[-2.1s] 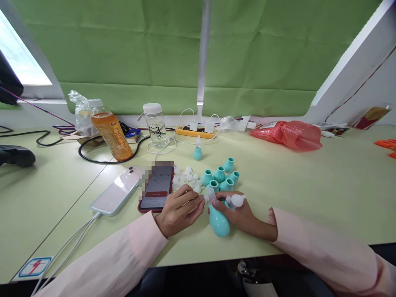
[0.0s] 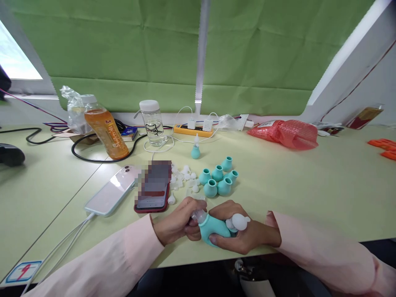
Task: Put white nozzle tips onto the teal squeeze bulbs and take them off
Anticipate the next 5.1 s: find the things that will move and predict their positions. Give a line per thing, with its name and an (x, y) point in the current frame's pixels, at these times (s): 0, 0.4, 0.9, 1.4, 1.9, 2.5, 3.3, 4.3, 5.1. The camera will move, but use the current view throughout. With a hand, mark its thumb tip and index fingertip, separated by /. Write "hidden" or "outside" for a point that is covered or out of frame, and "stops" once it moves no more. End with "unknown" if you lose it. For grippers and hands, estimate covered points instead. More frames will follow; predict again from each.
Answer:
teal squeeze bulb: (215, 229) (245, 184) (237, 164) stops
teal squeeze bulb: (231, 227) (261, 189) (248, 165) (227, 215) (215, 235) (218, 228) (225, 216) (227, 205) (216, 216)
clear flip-cap nozzle base: (199, 216) (198, 199) hidden hidden hidden hidden hidden hidden hidden
white nozzle tip: (240, 221) (280, 189) (246, 157) (229, 208) (198, 206) hidden hidden hidden hidden
clear flip-cap nozzle base: (233, 224) (266, 189) (248, 161) (236, 188) (214, 235) (214, 220) (211, 195) (223, 183) (202, 215)
left hand: (203, 200)/(188, 215) (199, 188)/(194, 188) (194, 191)/(198, 174) (203, 217)/(198, 205) (205, 205)/(193, 224) (188, 183)/(184, 172) (207, 202)/(208, 201) (196, 195)/(198, 200) (208, 201)/(197, 220)
right hand: (214, 241)/(223, 241) (242, 194)/(237, 178) (239, 167)/(238, 160) (218, 206)/(233, 217) (211, 237)/(222, 241) (219, 237)/(214, 219) (222, 210)/(219, 195) (224, 201)/(231, 196) (205, 221)/(212, 213)

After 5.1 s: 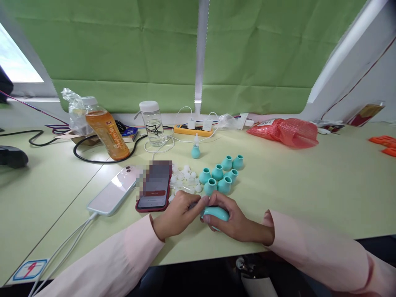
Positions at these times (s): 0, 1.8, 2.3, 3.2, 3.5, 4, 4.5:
teal squeeze bulb: (216, 214) hidden (248, 162) stops
teal squeeze bulb: (196, 152) (194, 151) (213, 111) (209, 228) (210, 224) (211, 209) (214, 199)
white nozzle tip: (197, 139) hidden (241, 92) (189, 211) (191, 210) hidden hidden
clear flip-cap nozzle base: (196, 144) hidden (230, 101) (198, 215) (199, 212) (195, 202) (199, 194)
left hand: (208, 200)/(198, 219) (207, 208)/(197, 193) (204, 197)/(198, 185) (201, 188)/(184, 206) (196, 184)/(182, 195) (190, 187)/(195, 186) (199, 195)/(207, 186)
right hand: (205, 219)/(212, 211) (197, 153)/(192, 143) (216, 121)/(218, 103) (204, 232)/(198, 233) (204, 226)/(192, 226) (203, 210)/(193, 200) (207, 199)/(204, 191)

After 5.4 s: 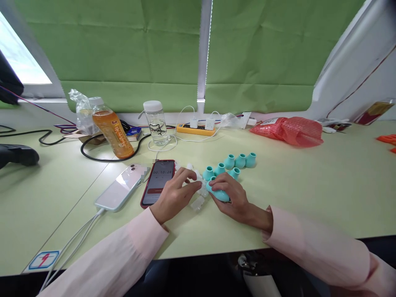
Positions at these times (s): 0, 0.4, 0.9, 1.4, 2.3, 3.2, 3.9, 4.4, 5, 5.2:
teal squeeze bulb: (220, 193) (221, 192) (222, 194) (221, 193) (221, 194) (221, 195) (223, 195) (219, 210) (220, 206) (241, 180)
clear flip-cap nozzle base: (204, 187) (204, 188) (204, 190) (205, 190) (204, 189) (204, 189) (203, 189) (200, 204) (203, 215) hidden
left hand: (197, 187)/(203, 186) (199, 186)/(200, 187) (197, 189)/(200, 190) (201, 195)/(206, 192) (201, 193)/(199, 200) (201, 194)/(193, 204) (192, 184)/(194, 189) (202, 197)/(202, 203) (201, 204)/(196, 224) (213, 216)/(198, 216)
right hand: (214, 192)/(212, 192) (212, 192)/(214, 189) (211, 197)/(214, 191) (212, 196)/(215, 191) (211, 195)/(214, 190) (212, 195)/(215, 191) (212, 195)/(218, 192) (206, 214)/(210, 204) (213, 222)/(208, 211) (240, 184)/(228, 178)

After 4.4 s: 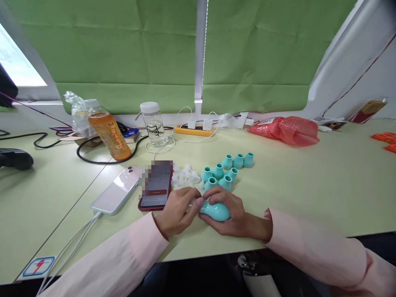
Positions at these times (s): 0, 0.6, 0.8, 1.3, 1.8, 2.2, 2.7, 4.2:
teal squeeze bulb: (217, 211) (217, 208) (236, 182) (247, 161) (241, 171) stops
clear flip-cap nozzle base: (199, 205) (201, 217) hidden hidden hidden hidden hidden hidden
left hand: (200, 199)/(200, 204) (199, 206)/(194, 225) (211, 217)/(196, 218) (202, 204)/(205, 197) (205, 204)/(203, 198) (205, 201)/(200, 197) (210, 211)/(198, 212) (200, 195)/(202, 196)
right hand: (204, 216)/(208, 205) (211, 223)/(206, 213) (238, 185)/(226, 179) (248, 158)/(248, 148) (244, 170)/(242, 167) (240, 164)/(240, 159) (208, 211)/(203, 198) (209, 206)/(207, 197)

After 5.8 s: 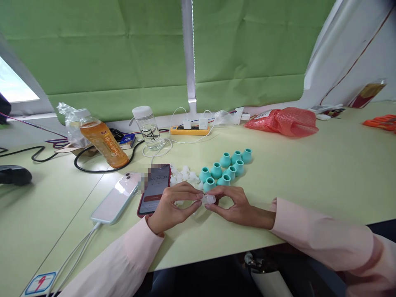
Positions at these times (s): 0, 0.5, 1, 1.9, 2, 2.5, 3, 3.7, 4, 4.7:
teal squeeze bulb: (224, 181) (224, 181) (224, 181) (226, 184) (227, 182) (230, 199) (222, 204) stops
clear flip-cap nozzle base: (209, 200) (208, 198) (206, 203) (199, 193) (199, 191) (200, 199) (206, 205) (207, 206) (209, 210) (211, 207)
left hand: (202, 204)/(207, 201) (200, 196)/(203, 185) (204, 207)/(208, 198) (198, 198)/(199, 188) (197, 194)/(200, 187) (199, 205)/(200, 196) (210, 213)/(207, 206) (207, 214)/(210, 207) (207, 216)/(215, 210) (200, 214)/(216, 207)
right hand: (209, 207)/(209, 196) (210, 207)/(211, 199) (210, 210)/(209, 205) (225, 187)/(230, 182) (227, 187)/(232, 179) (216, 205)/(225, 196) (215, 204)/(217, 204) (214, 206)/(219, 209) (215, 212)/(225, 212) (210, 218)/(212, 212)

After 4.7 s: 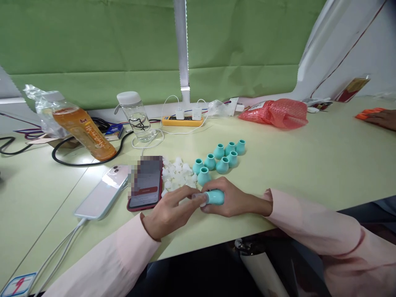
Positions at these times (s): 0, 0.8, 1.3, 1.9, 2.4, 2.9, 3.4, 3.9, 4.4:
teal squeeze bulb: (215, 197) (225, 196) (224, 199) (219, 199) (220, 198) (218, 199) (218, 199) stops
clear flip-cap nozzle base: (204, 199) (213, 192) (212, 197) (206, 197) (208, 195) (207, 196) (206, 197) stops
white nozzle tip: hidden hidden hidden (183, 179) (195, 191) (192, 191) (193, 193) (192, 195) (193, 196)
left hand: (193, 207)/(210, 198) (168, 185)/(175, 184) (169, 182)/(173, 183) (181, 180)/(184, 178) (190, 196)/(187, 188) (193, 196)/(197, 186) (195, 198)/(198, 189) (195, 201)/(199, 191) (196, 203)/(201, 193)
right hand: (203, 210)/(205, 204) (211, 200)/(211, 194) (210, 203)/(208, 195) (206, 204)/(203, 196) (206, 202)/(204, 195) (206, 203)/(204, 196) (206, 203)/(204, 195) (205, 206)/(202, 197) (204, 207)/(201, 198)

